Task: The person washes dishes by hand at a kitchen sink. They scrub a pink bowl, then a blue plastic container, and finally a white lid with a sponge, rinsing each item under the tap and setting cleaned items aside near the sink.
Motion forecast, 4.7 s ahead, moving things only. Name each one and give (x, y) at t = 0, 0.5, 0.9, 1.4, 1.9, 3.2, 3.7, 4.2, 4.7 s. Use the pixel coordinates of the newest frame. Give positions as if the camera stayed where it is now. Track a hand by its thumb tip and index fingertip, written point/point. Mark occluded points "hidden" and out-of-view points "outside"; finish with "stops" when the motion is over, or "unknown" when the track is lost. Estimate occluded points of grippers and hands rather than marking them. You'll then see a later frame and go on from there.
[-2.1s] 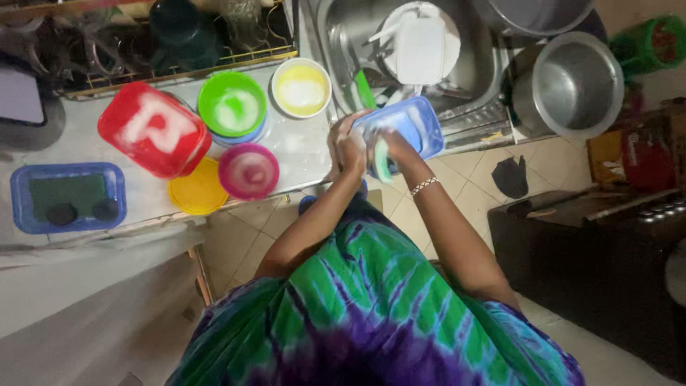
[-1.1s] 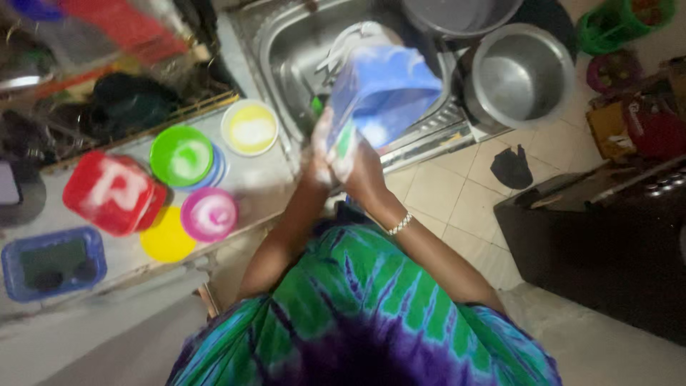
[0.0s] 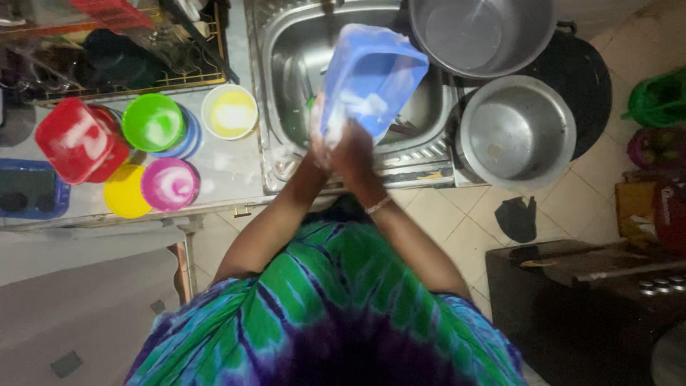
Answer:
blue plastic container: (373, 84) (361, 76) (309, 62) (298, 52) (281, 43) (318, 107) (338, 109) (334, 77) (313, 65)
green soapy sponge: (341, 120) (328, 130) (311, 115) (313, 106) (330, 102) (317, 149) (287, 107) (309, 113) (351, 98)
left hand: (321, 95)/(353, 90) (308, 87)/(343, 77) (252, 73)/(291, 57) (248, 61)/(281, 56) (249, 52)/(280, 44) (278, 103)/(289, 95) (292, 112)/(307, 111) (287, 87)/(309, 95) (281, 98)/(295, 83)
right hand: (335, 143)/(345, 121) (317, 134)/(323, 110) (312, 118)/(307, 90) (305, 106)/(310, 88) (334, 104)/(332, 95) (299, 145)/(295, 133) (278, 123)/(277, 111) (306, 100)/(309, 90) (346, 79)/(351, 72)

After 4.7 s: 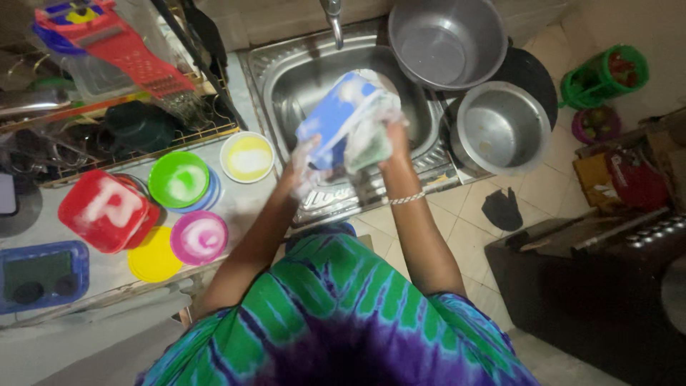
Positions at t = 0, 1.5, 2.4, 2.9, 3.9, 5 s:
blue plastic container: (341, 120) (348, 179) (356, 189) (352, 190) (352, 186) (354, 165)
green soapy sponge: (369, 143) (367, 193) (347, 186) (360, 182) (382, 197) (342, 203)
left hand: (318, 153)/(322, 138) (313, 163)/(309, 162) (320, 177)/(323, 166) (316, 178)/(319, 168) (319, 171)/(320, 168) (321, 164)/(322, 160)
right hand: (364, 128)/(363, 121) (342, 202)/(347, 196) (337, 192)/(331, 176) (360, 197)/(366, 175) (357, 199)/(367, 194) (335, 208)/(343, 194)

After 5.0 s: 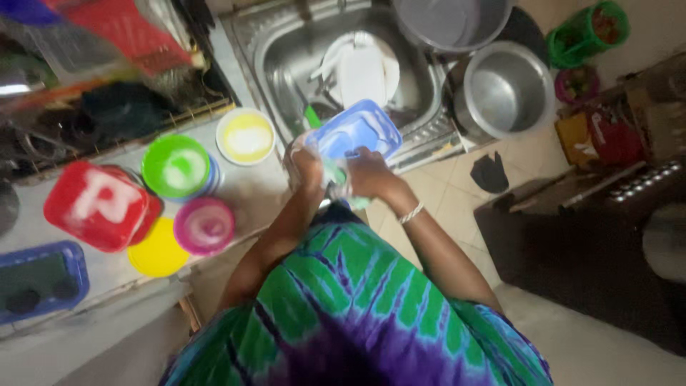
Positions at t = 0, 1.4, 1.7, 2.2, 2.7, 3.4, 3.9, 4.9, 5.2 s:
blue plastic container: (353, 138) (390, 113) (387, 114) (381, 113) (368, 123) (367, 122) (362, 124) (384, 81) (363, 75)
green soapy sponge: (343, 180) (397, 128) (397, 126) (410, 100) (387, 105) (384, 118) (409, 116) (401, 136) (398, 156)
left hand: (317, 139)/(318, 134) (349, 97)/(359, 86) (346, 87)/(358, 83) (349, 88)/(352, 84) (341, 85)/(349, 86) (348, 99)/(346, 89) (328, 105)/(336, 106) (338, 91)/(340, 86) (338, 97)/(348, 90)
right hand: (336, 186)/(343, 170) (399, 116)/(420, 86) (397, 110)/(419, 77) (394, 107)/(399, 82) (379, 121)/(390, 87) (383, 118)/(391, 88) (391, 111)/(399, 84) (423, 96)/(406, 109) (409, 114)/(394, 112)

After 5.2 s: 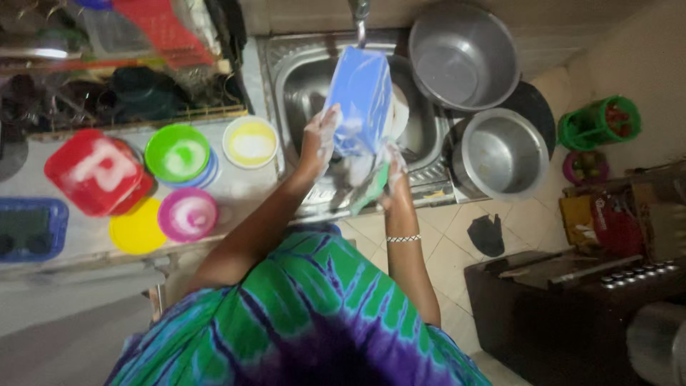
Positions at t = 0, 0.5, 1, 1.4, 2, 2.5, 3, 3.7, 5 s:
blue plastic container: (359, 102) (360, 127) (330, 148) (125, 183) (103, 147) (95, 137) (72, 161) stops
green soapy sponge: (374, 182) (398, 130) (369, 160) (338, 152) (341, 163) (355, 168) (389, 153) (391, 155) (351, 129)
white rectangular lid: (376, 102) (376, 102) (376, 102) (376, 102) (376, 102) (376, 102) (376, 102) (376, 102) (358, 125)
left hand: (331, 114)/(342, 111) (328, 131)/(335, 127) (300, 152)/(303, 149) (119, 231)/(99, 199) (117, 149)/(94, 141) (145, 146)/(57, 128) (291, 137)/(289, 126) (355, 164)/(351, 164) (332, 126)/(351, 119)
right hand: (391, 146)/(380, 142) (390, 133)/(417, 111) (379, 119)/(380, 103) (346, 129)/(340, 114) (351, 138)/(347, 134) (370, 144)/(362, 139) (414, 142)/(391, 133) (403, 141)/(395, 139) (343, 137)/(361, 111)

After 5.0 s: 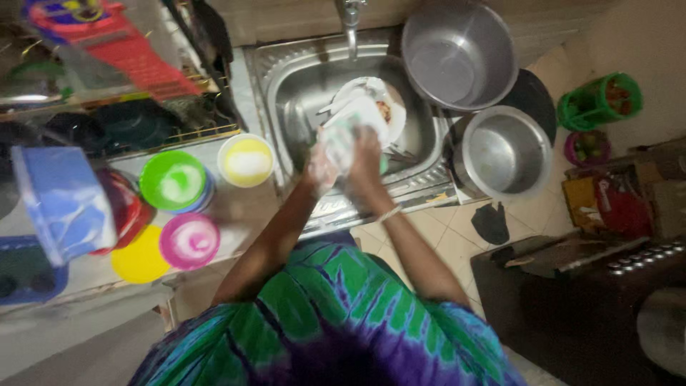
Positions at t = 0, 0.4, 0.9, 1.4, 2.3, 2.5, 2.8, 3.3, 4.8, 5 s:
green soapy sponge: (347, 137) (381, 126) (363, 147) (385, 134) (414, 125) (386, 147) (376, 161) (408, 143) (360, 196) (363, 182)
white rectangular lid: (353, 131) (358, 136) (357, 149) (361, 149) (370, 154) (365, 159) (364, 165) (371, 164) (360, 149) (360, 149)
left hand: (328, 136)/(345, 126) (339, 140)/(350, 133) (345, 154)/(354, 136) (346, 166)/(353, 136) (351, 172)/(359, 141) (351, 171)/(359, 141) (351, 168)/(359, 141) (353, 166)/(360, 144) (348, 149)/(361, 130) (347, 147)/(358, 131)
right hand: (340, 146)/(355, 118) (360, 123)/(377, 107) (362, 140)/(385, 119) (379, 142)/(393, 117) (390, 123)/(405, 114) (375, 137)/(390, 128) (370, 146)/(387, 138) (384, 141)/(400, 135) (364, 164)/(358, 160) (368, 150)/(362, 150)

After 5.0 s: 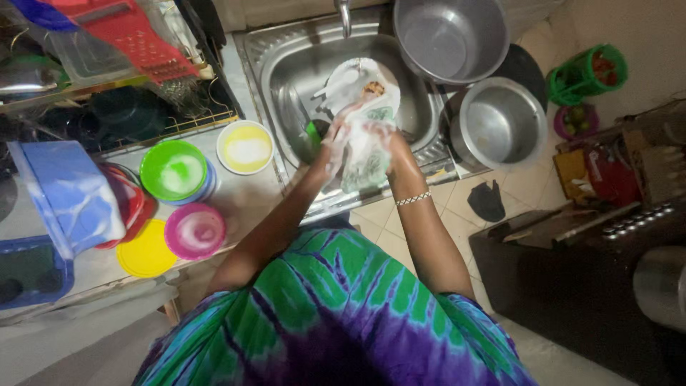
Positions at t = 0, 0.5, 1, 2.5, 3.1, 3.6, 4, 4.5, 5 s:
green soapy sponge: (366, 161) (374, 118) (377, 125) (368, 169) (407, 138) (369, 130) (392, 117) (403, 106) (368, 124)
white rectangular lid: (362, 127) (364, 131) (352, 121) (377, 120) (355, 129) (359, 135) (367, 127) (372, 134) (372, 129)
left hand: (348, 124)/(359, 108) (321, 135)/(327, 113) (315, 133)/(318, 122) (355, 149)/(331, 123) (330, 151)/(346, 142) (339, 163)/(343, 161) (346, 153)/(353, 155) (353, 151)/(360, 152) (351, 147)/(358, 145)
right hand: (369, 128)/(363, 128) (359, 127)/(373, 113) (368, 134)/(375, 121) (385, 125)/(375, 120) (398, 130)/(407, 120) (366, 133)/(374, 126) (370, 127)/(380, 112) (382, 118)/(391, 101) (372, 126)/(376, 115)

